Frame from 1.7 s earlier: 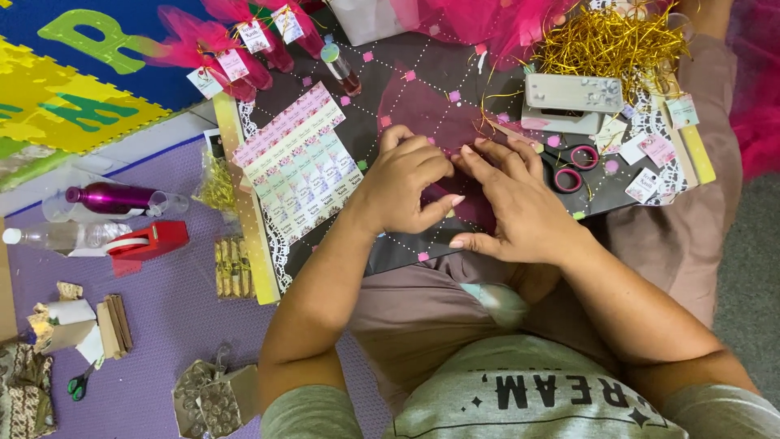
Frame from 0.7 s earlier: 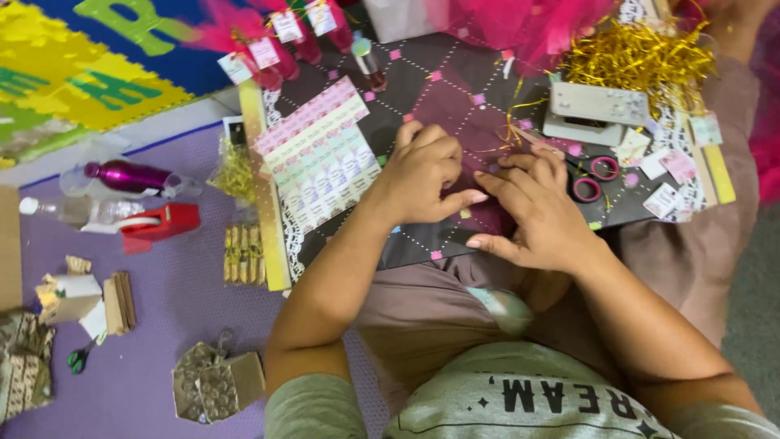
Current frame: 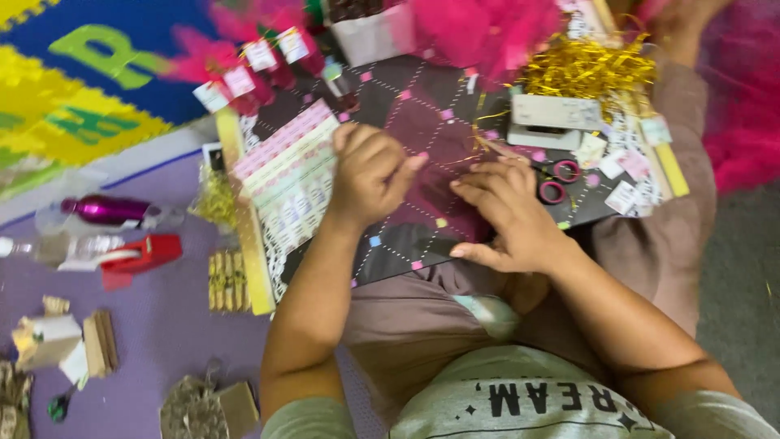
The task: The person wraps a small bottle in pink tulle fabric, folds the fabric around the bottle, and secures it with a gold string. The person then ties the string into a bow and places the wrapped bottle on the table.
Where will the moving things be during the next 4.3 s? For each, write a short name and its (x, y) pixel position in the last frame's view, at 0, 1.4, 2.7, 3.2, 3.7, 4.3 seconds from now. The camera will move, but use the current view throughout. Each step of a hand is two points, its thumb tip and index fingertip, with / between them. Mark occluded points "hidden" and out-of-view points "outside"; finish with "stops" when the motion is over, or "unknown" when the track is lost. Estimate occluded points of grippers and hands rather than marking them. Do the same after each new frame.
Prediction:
small bottle with shiny cap: (338, 84) (338, 84) (382, 116) (432, 153) (439, 153) (439, 153)
left hand: (422, 159)/(403, 174) (228, 129)/(265, 151) (402, 132)/(384, 112) (438, 172)/(435, 144) (429, 186)/(421, 122) (431, 195)/(416, 110)
right hand: (449, 257)/(450, 186) (539, 182)/(539, 163) (529, 180)/(537, 159) (532, 183)/(540, 159) (496, 157)/(507, 123) (473, 114)/(479, 111)

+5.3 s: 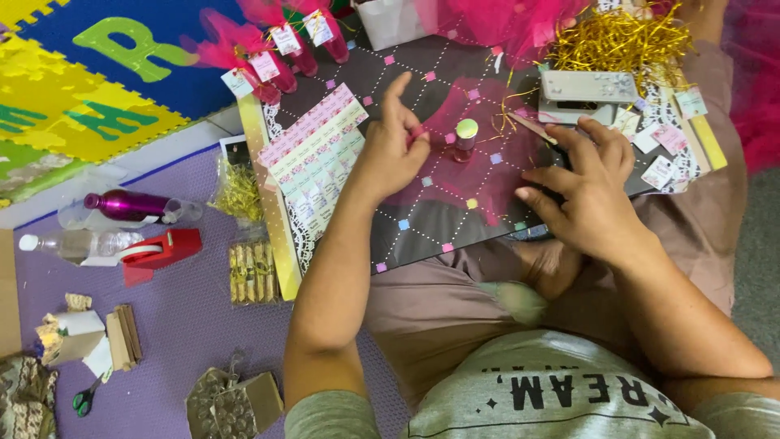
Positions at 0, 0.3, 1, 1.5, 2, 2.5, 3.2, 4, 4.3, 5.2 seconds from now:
left hand: (420, 137)/(400, 74) (378, 118)/(343, 67) (302, 100)/(270, 74) (398, 187)/(382, 163) (404, 176)/(399, 169) (411, 162)/(399, 155) (422, 157)/(403, 149) (446, 141)/(444, 130) (448, 141)/(449, 131) (445, 129)/(429, 100)
right hand: (524, 194)/(530, 174) (584, 149)/(576, 136) (580, 152)/(584, 148) (547, 139)/(562, 110) (550, 125)/(555, 122) (561, 129)/(567, 113) (529, 109)/(536, 113) (476, 129)/(475, 111) (460, 156)/(472, 86) (475, 136)/(481, 111)

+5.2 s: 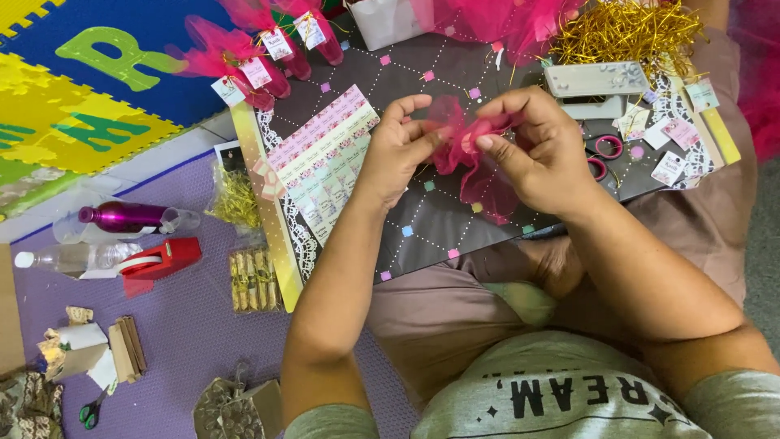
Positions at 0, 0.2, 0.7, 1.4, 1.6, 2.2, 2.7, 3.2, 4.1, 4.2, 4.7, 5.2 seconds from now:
pink tulle square: (469, 152) (468, 153) (461, 155) (456, 149) (455, 148) (451, 150) (454, 154) (458, 153) (454, 147) (453, 152) (447, 142) (451, 158)
left hand: (444, 132)/(427, 101) (433, 135)/(429, 119) (420, 152)/(402, 126) (399, 143)/(398, 133) (420, 144)/(414, 120) (434, 164)/(415, 84) (483, 179)/(474, 144) (464, 147)/(462, 136) (473, 188)/(468, 139) (476, 216)/(467, 135) (465, 144)/(467, 144) (465, 145)/(454, 149)
right hand: (475, 141)/(480, 114) (480, 136)/(485, 112) (481, 136)/(485, 113) (478, 137)/(484, 112) (469, 142)/(474, 116) (458, 143)/(458, 127) (461, 149)/(458, 136) (509, 204)/(523, 142) (488, 152)/(484, 156) (476, 148)/(475, 155) (474, 178)/(490, 100) (456, 187)/(452, 182)

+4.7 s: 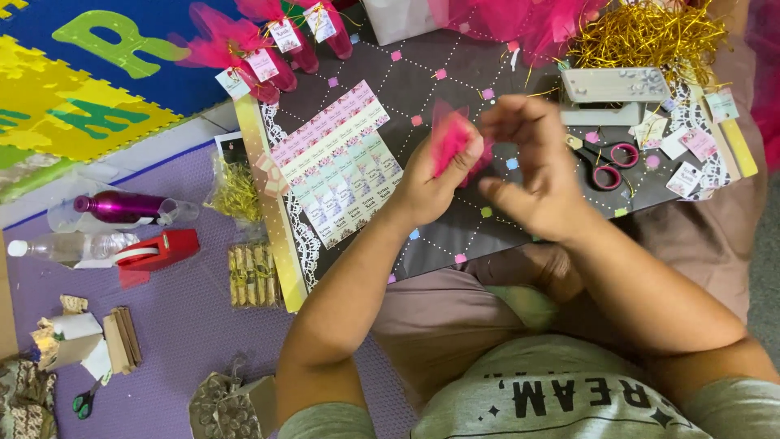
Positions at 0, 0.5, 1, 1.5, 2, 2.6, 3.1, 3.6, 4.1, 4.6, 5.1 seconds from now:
pink tulle square: (456, 144) (460, 161) (464, 167) (467, 198) (460, 194) (481, 151) (507, 147) (508, 143) (502, 149) (501, 158) (491, 174)
left hand: (476, 147)/(477, 147) (477, 150)/(464, 153) (487, 164)/(467, 163) (491, 183)/(468, 189) (486, 198)/(469, 178) (484, 190)/(458, 107) (483, 188)/(461, 121) (479, 199)/(457, 105) (489, 183)/(451, 120) (487, 196)/(488, 127) (478, 197)/(485, 190)
right hand: (483, 182)/(503, 104) (464, 189)/(459, 184) (444, 195)/(454, 162) (445, 201)/(450, 197) (449, 198)/(451, 195) (461, 155)/(458, 169) (483, 144)/(471, 182) (499, 135)/(484, 179) (481, 151)/(462, 183) (479, 157)/(452, 124) (470, 163)/(440, 129)

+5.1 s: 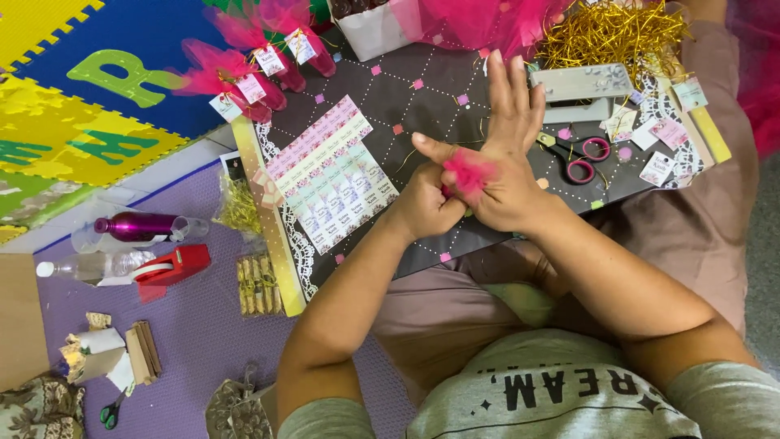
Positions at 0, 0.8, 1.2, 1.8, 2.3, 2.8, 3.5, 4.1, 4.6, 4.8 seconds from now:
small bottle with shiny cap: (445, 181) (435, 186) (438, 183) (441, 172) hidden hidden hidden (438, 174) (434, 170) (427, 171)
pink tulle square: (468, 174) (409, 150) (413, 149) (412, 149) (420, 145) (437, 159) (450, 162) (409, 151) (413, 157) (411, 159)
left hand: (460, 197)/(465, 190) (435, 143)/(440, 178) (438, 148)/(445, 172) (433, 142)/(449, 160) (457, 155)/(460, 158) (458, 173)/(464, 154) (455, 176)/(471, 160) (424, 138)/(440, 162) (399, 126)/(421, 159) (376, 124)/(402, 158)
right hand: (442, 166)/(414, 133) (443, 209)/(449, 132) (432, 206)/(443, 149) (438, 189)/(456, 131) (429, 160)/(430, 154) (448, 176)/(448, 147) (483, 128)/(490, 126) (441, 198)/(451, 175) stops

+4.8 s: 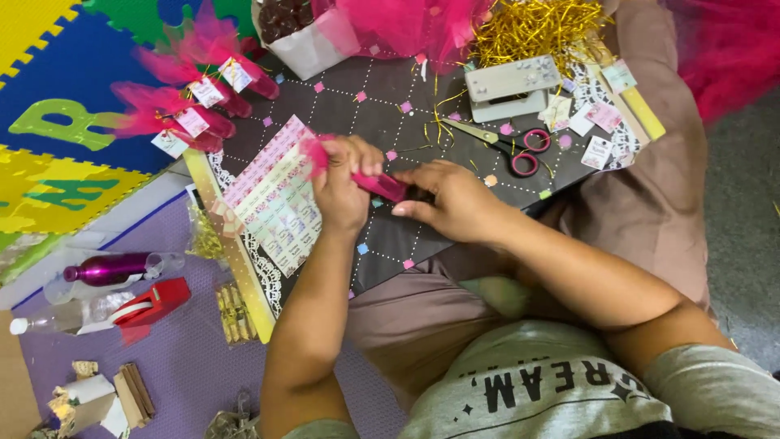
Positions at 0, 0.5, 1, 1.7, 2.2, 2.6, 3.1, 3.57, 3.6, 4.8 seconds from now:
small bottle with shiny cap: (379, 184) (347, 173) (342, 176) hidden hidden hidden hidden (351, 200) (350, 199) (317, 184)
pink tulle square: (361, 174) (307, 167) (304, 181) (318, 188) (327, 189) (414, 209) (427, 207) (325, 167) (318, 169) (296, 175)
gold string: (436, 112) (436, 112) (436, 112) (420, 162) (413, 153) (413, 153) (422, 154) (376, 151) (374, 150) (369, 125)
left hand: (320, 144)/(353, 173) (308, 154)/(331, 170) (311, 164)/(336, 182) (339, 167)/(352, 193) (348, 170)/(358, 193) (415, 209)/(413, 198) (416, 210)/(414, 199) (347, 162)/(352, 171) (338, 159)/(346, 174) (248, 148)/(282, 169)
right hand: (398, 210)/(401, 182) (581, 92)/(574, 80) (455, 176)/(447, 160) (408, 283)/(394, 242) (459, 226)/(454, 216) (529, 182)/(527, 154) (557, 152)/(552, 146) (509, 164)/(500, 139) (512, 166)/(507, 141) (548, 183)/(545, 164)

